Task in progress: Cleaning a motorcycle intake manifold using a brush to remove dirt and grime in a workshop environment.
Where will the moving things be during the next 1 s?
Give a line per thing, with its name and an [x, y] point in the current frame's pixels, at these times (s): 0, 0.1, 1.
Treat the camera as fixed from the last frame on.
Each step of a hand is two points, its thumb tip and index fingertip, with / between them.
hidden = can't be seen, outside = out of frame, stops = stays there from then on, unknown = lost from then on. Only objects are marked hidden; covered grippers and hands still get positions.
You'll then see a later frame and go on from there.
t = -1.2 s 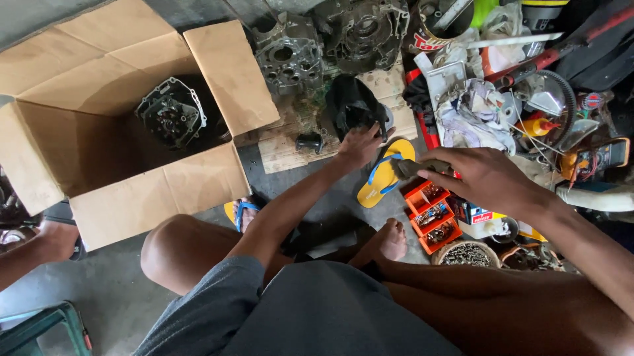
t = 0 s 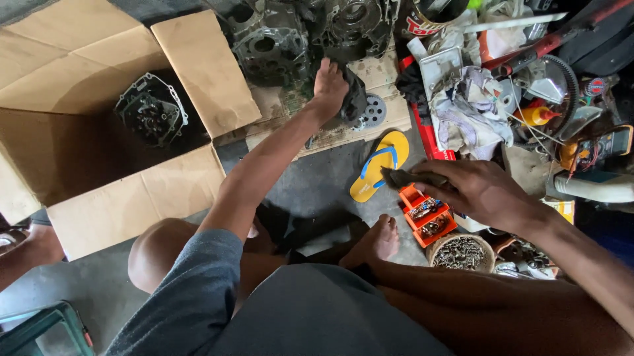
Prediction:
black plastic bag: [349, 95] [346, 92] [335, 90]
left hand: [332, 101]/[340, 85] [342, 101]/[342, 103] [351, 88]/[345, 74]
right hand: [423, 192]/[414, 165] [425, 193]/[413, 167] [435, 196]/[426, 172]

